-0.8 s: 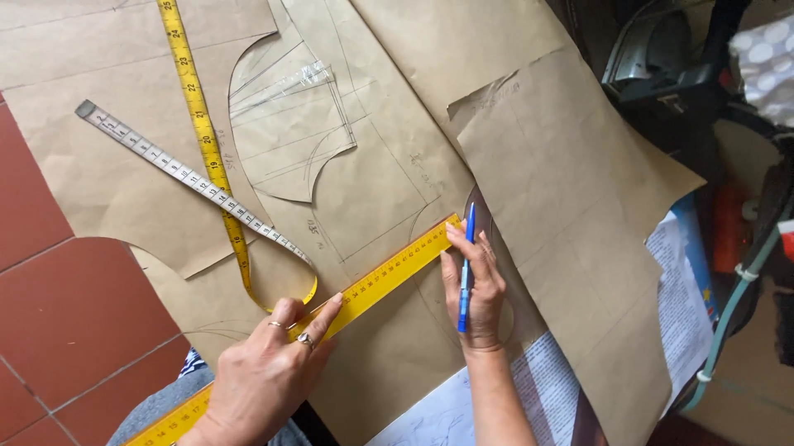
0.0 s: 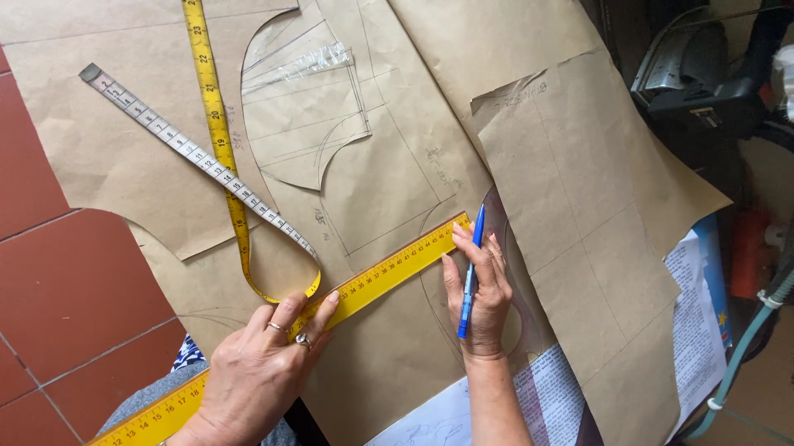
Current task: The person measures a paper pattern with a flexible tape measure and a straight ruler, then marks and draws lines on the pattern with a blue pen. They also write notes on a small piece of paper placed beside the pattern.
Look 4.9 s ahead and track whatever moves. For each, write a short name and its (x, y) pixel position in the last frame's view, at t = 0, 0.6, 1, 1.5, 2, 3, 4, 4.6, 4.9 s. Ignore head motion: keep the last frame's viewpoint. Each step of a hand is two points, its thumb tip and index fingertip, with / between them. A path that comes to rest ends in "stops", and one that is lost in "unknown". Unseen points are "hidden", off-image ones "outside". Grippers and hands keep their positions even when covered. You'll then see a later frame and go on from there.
blue pen: (471, 271) (472, 270) (473, 268) (472, 268) (469, 263) (468, 262) (471, 260) (470, 263) (495, 247)
left hand: (327, 330)/(331, 297) (300, 330)/(334, 294) (304, 331)/(336, 293) (299, 328)/(334, 293) (304, 316)/(337, 294) (305, 323)/(339, 301) (333, 329)/(338, 311) (418, 314)/(420, 287) (414, 307)/(419, 279)
right hand: (444, 258)/(458, 238) (446, 255)/(458, 236) (447, 254)/(459, 234) (447, 254)/(459, 235) (428, 250)/(454, 234) (429, 250)/(454, 235) (432, 247)/(456, 233) (444, 244)/(454, 232) (459, 232)/(451, 213)

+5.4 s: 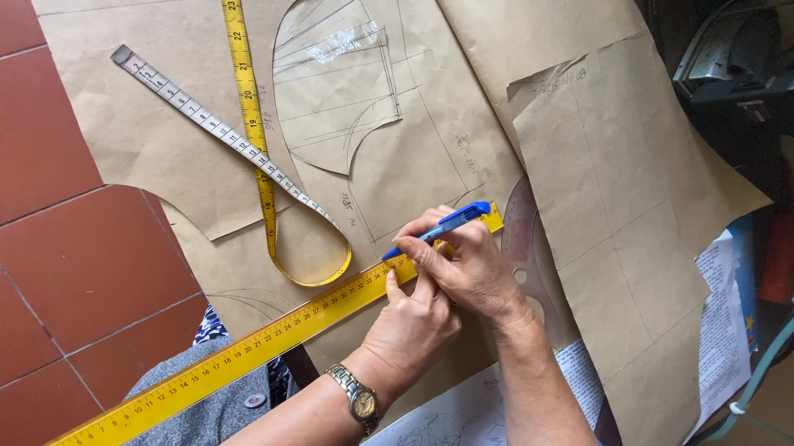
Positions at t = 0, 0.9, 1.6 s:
yellow straight ruler: (275, 338) (274, 343) (169, 332)
blue pen: (437, 230) (512, 253) (471, 373)
left hand: (437, 307)/(446, 283) (399, 336)/(408, 321) (94, 344)/(138, 305)
right hand: (400, 242)/(403, 242) (482, 233)/(473, 218) (419, 373)/(449, 319)

